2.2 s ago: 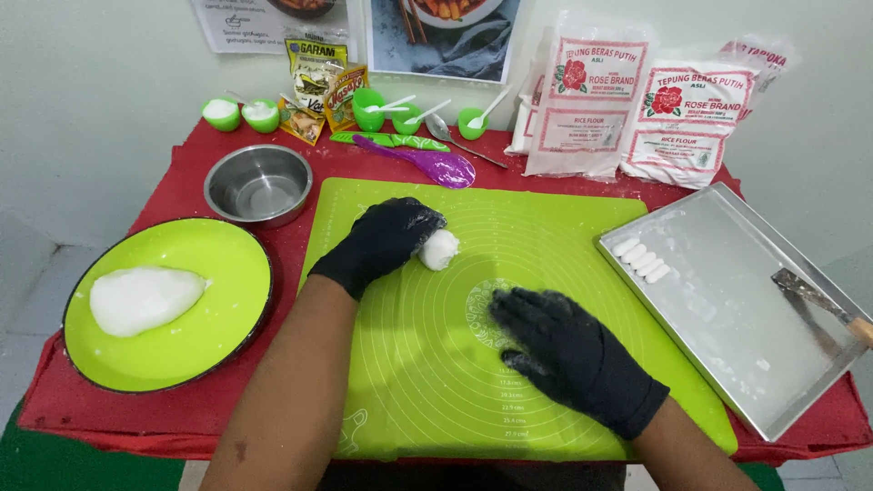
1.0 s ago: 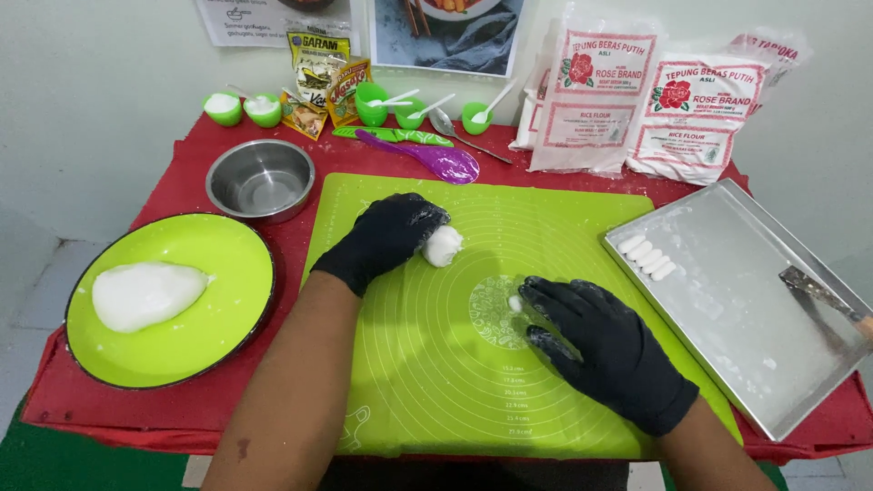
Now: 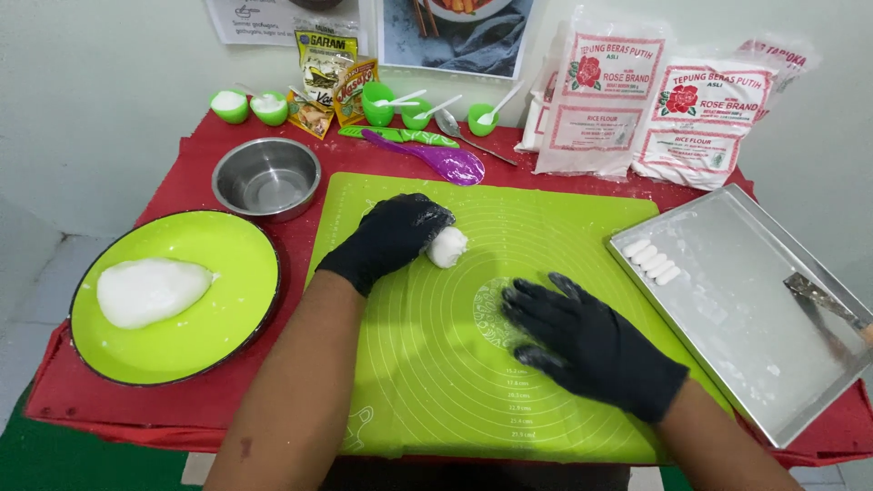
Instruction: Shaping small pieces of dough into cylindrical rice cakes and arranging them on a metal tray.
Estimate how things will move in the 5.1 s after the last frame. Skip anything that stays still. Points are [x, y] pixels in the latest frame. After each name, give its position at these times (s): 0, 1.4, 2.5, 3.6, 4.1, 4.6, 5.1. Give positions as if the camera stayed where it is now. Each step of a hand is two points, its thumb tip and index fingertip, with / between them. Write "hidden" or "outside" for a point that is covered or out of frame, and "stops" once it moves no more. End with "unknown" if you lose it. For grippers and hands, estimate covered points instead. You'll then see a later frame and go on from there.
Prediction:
left hand: [454, 219]/[455, 215] [438, 234]/[449, 226] stops
right hand: [516, 354]/[502, 315] [552, 389]/[535, 318] [557, 387]/[542, 316] [553, 400]/[534, 337] [491, 345]/[484, 272] [523, 373]/[511, 301] [515, 387]/[511, 308]

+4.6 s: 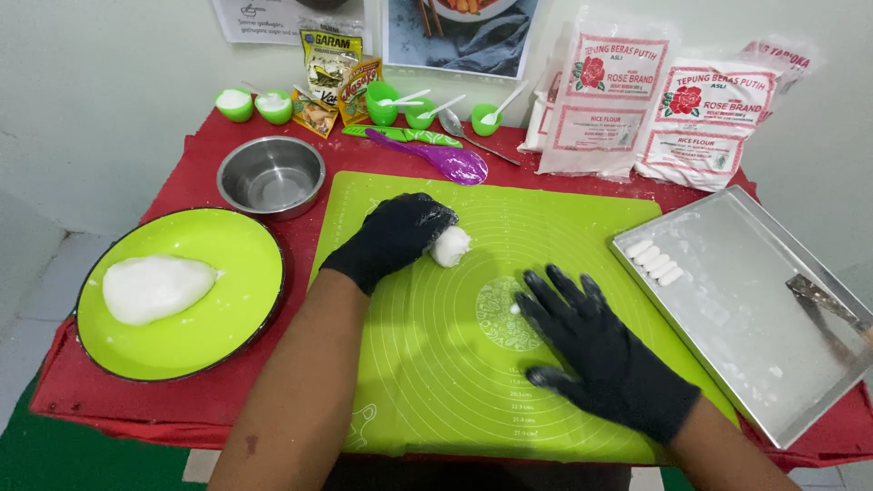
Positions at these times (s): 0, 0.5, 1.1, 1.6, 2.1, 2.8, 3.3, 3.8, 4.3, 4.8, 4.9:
small white dough cylinder: [516, 308] hidden hidden [530, 335] [529, 338] [528, 343] [624, 317] [720, 291] [699, 283] [684, 287] [683, 286]
left hand: [440, 232]/[452, 224] [441, 233]/[453, 223] [449, 223]/[456, 219] [443, 230]/[451, 222] [445, 228]/[453, 222] [440, 231]/[451, 222] [454, 217]/[457, 220] [443, 226]/[451, 222] stops
right hand: [527, 373]/[516, 300] [520, 386]/[516, 307] [508, 361]/[493, 294] [543, 417]/[539, 338] [480, 334]/[474, 260] [548, 347]/[513, 327] [551, 333]/[541, 315] [729, 292]/[724, 270] [712, 284]/[704, 265] [705, 283]/[695, 267] [704, 281]/[693, 267]

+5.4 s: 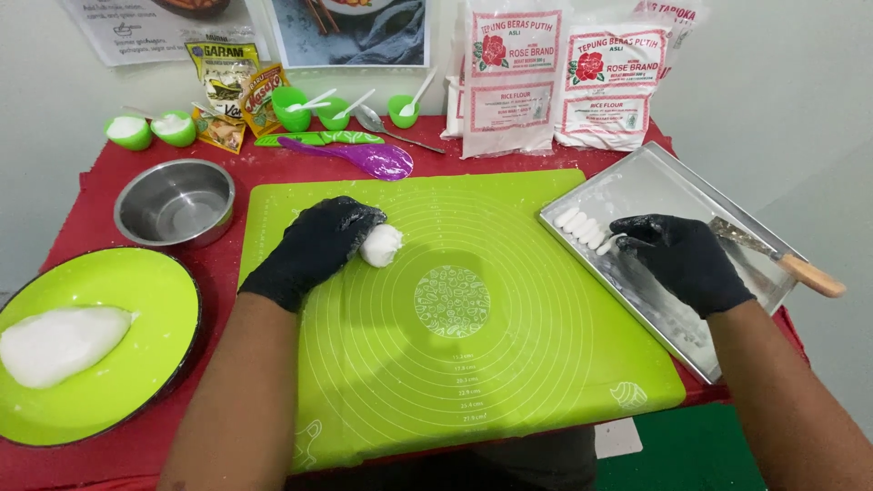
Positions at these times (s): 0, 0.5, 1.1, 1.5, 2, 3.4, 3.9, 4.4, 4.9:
right hand: [626, 244]/[616, 225] [624, 242]/[617, 223] [630, 239]/[621, 221] [637, 238]/[623, 219] [632, 244]/[622, 228] [612, 247]/[619, 233] [636, 242]/[624, 228] [637, 233]/[629, 217] [449, 266]/[440, 226]

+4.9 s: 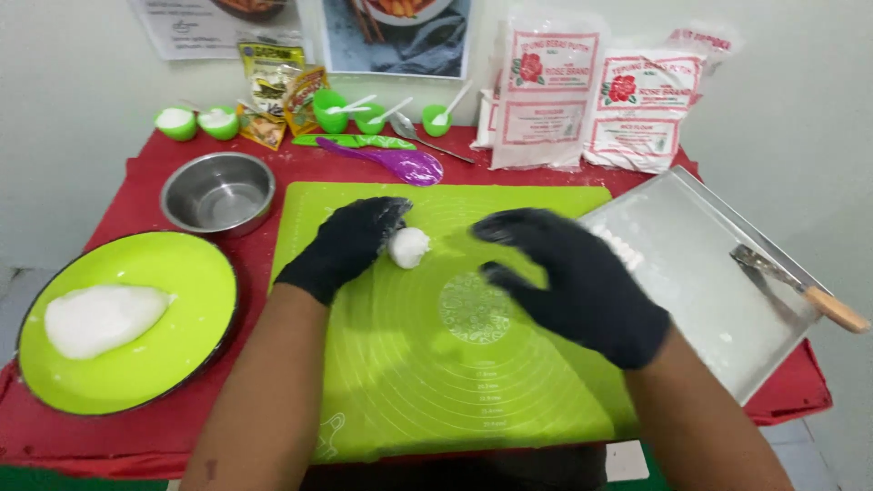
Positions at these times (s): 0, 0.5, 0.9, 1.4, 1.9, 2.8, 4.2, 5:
left hand: [396, 227]/[405, 209] [402, 214]/[408, 204] [412, 228]/[413, 219] [415, 228]/[411, 219] [410, 221]/[406, 207] [415, 224]/[411, 213] [414, 227]/[412, 216] [418, 216]/[408, 198]
right hand: [488, 270]/[483, 231] [410, 256]/[405, 226] [411, 246]/[417, 247] [422, 239]/[423, 239] [418, 247]/[417, 238] [422, 246]/[423, 239] [437, 230]/[435, 220] [438, 219]/[433, 197]

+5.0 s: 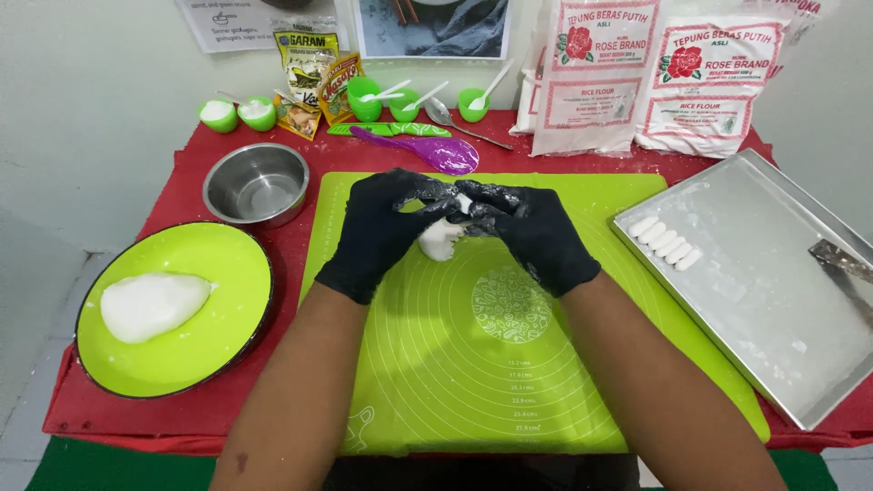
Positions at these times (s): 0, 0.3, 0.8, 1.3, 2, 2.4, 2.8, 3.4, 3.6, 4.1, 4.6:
small white dough piece: [464, 203] [469, 202] hidden hidden [470, 208] [469, 221] [458, 219] [490, 235] [481, 260] [437, 282] [428, 301]
left hand: [448, 208]/[438, 190] [458, 211]/[451, 194] [469, 210]/[467, 205] [460, 215]/[457, 213] [461, 198]/[465, 191] [457, 207]/[466, 196] [458, 219]/[456, 193] [431, 176]/[429, 167] [420, 179]/[418, 177] stops
right hand: [469, 212]/[464, 188] [465, 219]/[472, 191] [460, 210]/[460, 200] [455, 215]/[459, 202] [466, 211]/[470, 197] [461, 214]/[467, 205] [455, 214]/[460, 204] [492, 240]/[487, 229] [490, 267]/[488, 253] [433, 291]/[430, 275] [406, 328]/[404, 327]

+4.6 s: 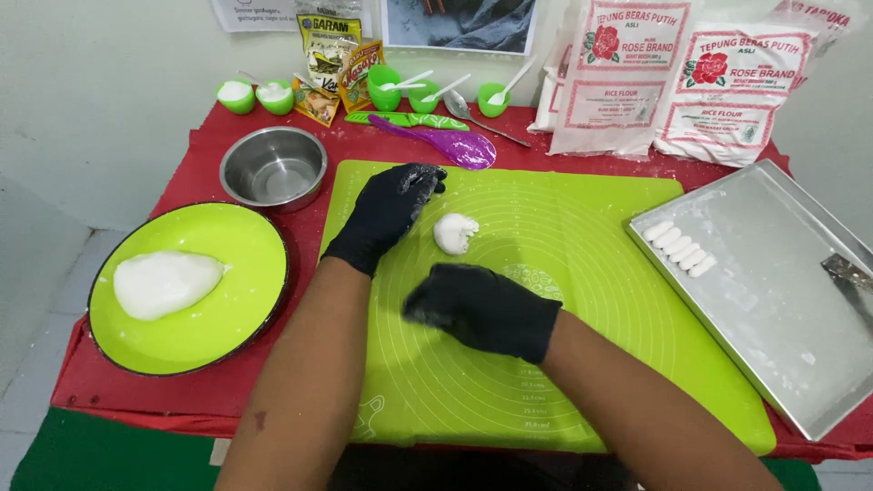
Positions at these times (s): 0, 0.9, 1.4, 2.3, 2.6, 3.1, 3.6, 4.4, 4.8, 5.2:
small white dough piece: [445, 294] [427, 328] [433, 314] [444, 295] [472, 249] [438, 283] [433, 256] hidden hidden [549, 276]
right hand: [420, 320]/[418, 319] [433, 331]/[436, 325] [429, 324]/[429, 317] [443, 300]/[428, 286] [460, 259]/[453, 240] [438, 289]/[428, 277] [434, 264]/[416, 246] [434, 269]/[427, 267] [468, 276]/[459, 265] [535, 292]/[531, 268]

